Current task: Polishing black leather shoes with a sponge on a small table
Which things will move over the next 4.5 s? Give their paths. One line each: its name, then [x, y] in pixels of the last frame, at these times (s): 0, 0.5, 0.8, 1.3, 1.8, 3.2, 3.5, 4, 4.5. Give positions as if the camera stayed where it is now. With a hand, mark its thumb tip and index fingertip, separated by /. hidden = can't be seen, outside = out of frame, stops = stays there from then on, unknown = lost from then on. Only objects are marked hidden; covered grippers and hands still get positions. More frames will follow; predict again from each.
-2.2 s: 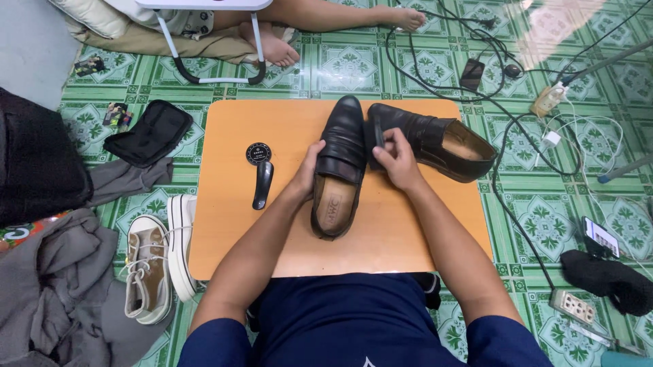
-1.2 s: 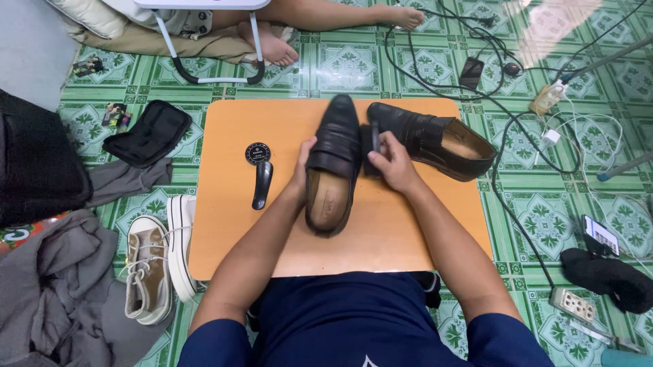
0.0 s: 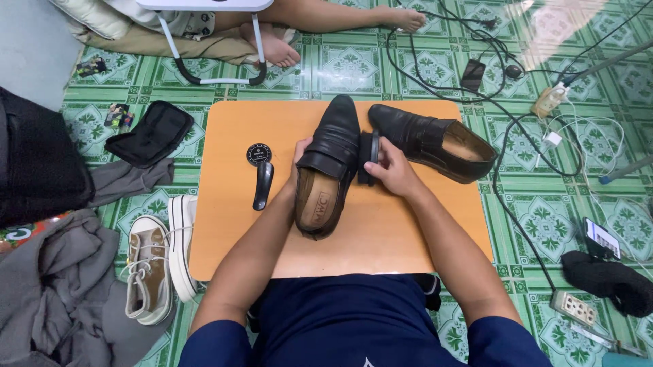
black oval polishing sponge: [369, 156] [383, 136] [366, 160] [374, 140] [391, 131] [373, 139] [372, 140] [375, 140] [368, 147]
right hand: [361, 167]/[369, 158] [381, 141]/[383, 144] [358, 170]/[365, 157] [371, 150]/[375, 149] [388, 134]/[386, 137] [362, 152]/[372, 121] [361, 153]/[371, 124] [363, 151]/[376, 125] [356, 165]/[364, 130]

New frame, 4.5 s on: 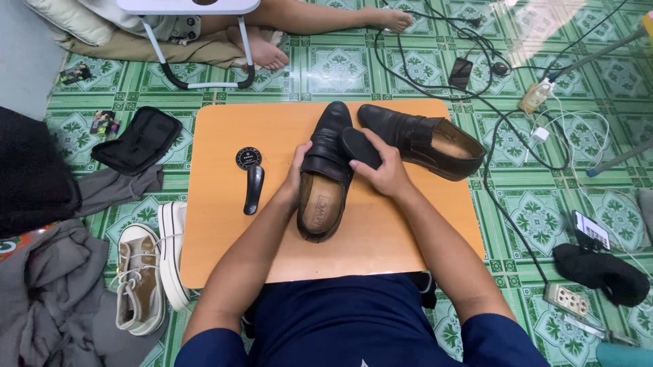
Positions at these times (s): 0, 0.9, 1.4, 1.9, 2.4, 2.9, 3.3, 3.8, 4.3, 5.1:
black leather loafer: [326, 169] [330, 170] [331, 171] [332, 173] [332, 173] [334, 174] [334, 174] [334, 174] [335, 180] [337, 181]
black oval polishing sponge: [361, 148] [370, 138] [362, 144] [359, 147] [359, 141] [368, 132] [365, 134] [368, 133] [354, 148] [355, 146]
left hand: [312, 139]/[337, 146] [310, 139]/[332, 149] [315, 141]/[336, 151] [318, 142]/[334, 150] [319, 144]/[334, 148] [320, 145]/[330, 143] [319, 145]/[331, 144] [319, 146]/[331, 147] [330, 149]/[340, 156] [331, 150]/[334, 164]
right hand: [350, 166]/[358, 131] [359, 149]/[378, 130] [353, 160]/[364, 129] [351, 163]/[362, 130] [352, 158]/[365, 128] [359, 146]/[377, 121] [357, 150]/[373, 123] [358, 149]/[374, 123] [348, 169]/[355, 137] [348, 165]/[358, 134]

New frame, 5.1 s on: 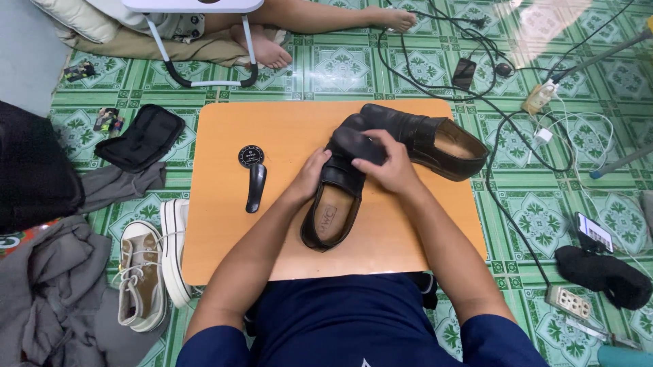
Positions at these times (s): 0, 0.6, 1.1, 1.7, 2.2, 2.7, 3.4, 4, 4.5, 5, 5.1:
black oval polishing sponge: [359, 146] [375, 129] [357, 146] [369, 133] [364, 140] [359, 145] [359, 145] [364, 139] [358, 148] [370, 135] [371, 134]
left hand: [335, 150]/[338, 164] [340, 149]/[337, 149] [336, 149]/[342, 161] [341, 151]/[335, 148] [332, 152]/[338, 157] [337, 151]/[336, 149] [332, 152]/[337, 158] [339, 150]/[336, 149] [337, 153]/[340, 154] [337, 154]/[336, 150] [340, 150]/[333, 147]
right hand: [351, 165]/[362, 134] [361, 145]/[381, 120] [350, 167]/[359, 133] [362, 149]/[375, 122] [352, 159]/[361, 130] [351, 164]/[359, 131] [354, 168]/[359, 134] [356, 160]/[364, 129] [352, 169]/[357, 137] [362, 151]/[373, 124] [363, 151]/[375, 122]

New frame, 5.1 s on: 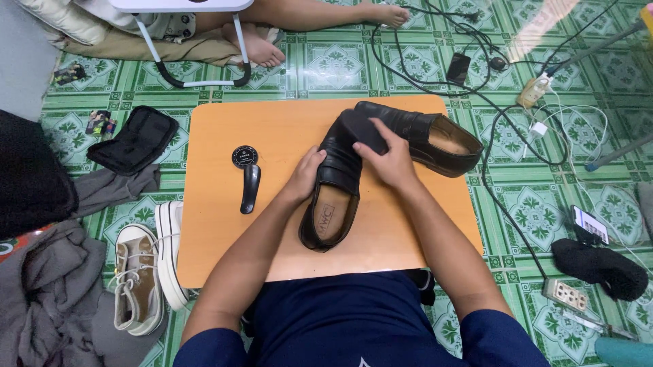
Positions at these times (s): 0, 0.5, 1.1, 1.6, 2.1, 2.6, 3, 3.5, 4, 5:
black oval polishing sponge: [364, 131] [350, 146] [358, 136] [353, 147] [361, 132] [356, 137] [352, 151] [356, 137] [362, 127] [360, 141]
left hand: [333, 148]/[327, 145] [332, 148]/[329, 145] [330, 150]/[332, 149] [329, 151]/[334, 158] [329, 151]/[332, 160] [327, 151]/[332, 157] [327, 152]/[334, 158] [331, 150]/[330, 147] [327, 154]/[332, 161] [315, 145]/[334, 146]
right hand: [357, 148]/[368, 119] [343, 170]/[349, 134] [350, 157]/[357, 127] [347, 169]/[351, 134] [353, 152]/[362, 123] [349, 160]/[358, 127] [352, 178]/[352, 143] [351, 160]/[356, 129] [351, 146]/[368, 114] [345, 159]/[361, 146]

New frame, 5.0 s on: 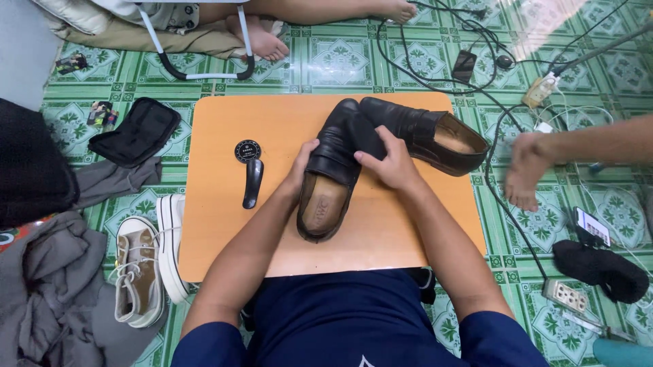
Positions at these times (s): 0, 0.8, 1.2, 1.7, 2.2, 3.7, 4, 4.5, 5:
black leather loafer: [332, 168] [331, 166] [315, 156] [306, 153] [312, 165] [307, 155] [316, 157] [340, 183] [329, 181]
black oval polishing sponge: [365, 138] [370, 129] [350, 162] [342, 187] [363, 135] [338, 182] [354, 156] [373, 129] [364, 132]
left hand: [320, 140]/[339, 142] [315, 136]/[332, 137] [291, 126]/[316, 125] [288, 132]/[312, 130] [291, 128]/[315, 127] [292, 126]/[313, 127] [295, 121]/[316, 122] [326, 144]/[340, 131] [329, 144]/[334, 137]
right hand: [350, 155]/[366, 142] [368, 139]/[368, 146] [345, 188]/[352, 173] [333, 213]/[344, 182] [353, 154]/[363, 152] [329, 210]/[338, 184] [340, 182]/[353, 147] [364, 145]/[381, 116] [354, 154]/[368, 116]

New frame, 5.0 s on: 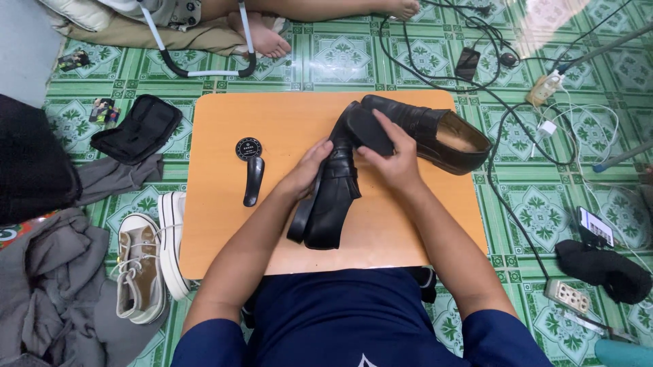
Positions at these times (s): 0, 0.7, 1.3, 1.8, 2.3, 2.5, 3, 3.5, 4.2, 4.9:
black leather loafer: [332, 178] [325, 175] [310, 160] [312, 158] [316, 148] [316, 145] [317, 148] [321, 159] [314, 158] [315, 157]
black oval polishing sponge: [368, 129] [354, 161] [346, 165] [351, 160] [353, 146] [347, 186] [361, 208] [360, 142] [350, 143] [350, 143]
left hand: [332, 142]/[337, 134] [321, 138]/[335, 131] [287, 126]/[315, 122] [280, 128]/[315, 129] [284, 123]/[277, 117] [290, 126]/[279, 120] [287, 119]/[284, 114] [293, 129]/[302, 117] [282, 123]/[299, 120] [285, 122]/[299, 120]
right hand: [358, 152]/[373, 113] [352, 186]/[348, 144] [350, 188]/[344, 148] [356, 179]/[347, 145] [346, 172]/[351, 133] [356, 206]/[342, 174] [378, 229]/[356, 209] [361, 163]/[362, 133] [511, 223]/[512, 227] [472, 243]/[473, 243]

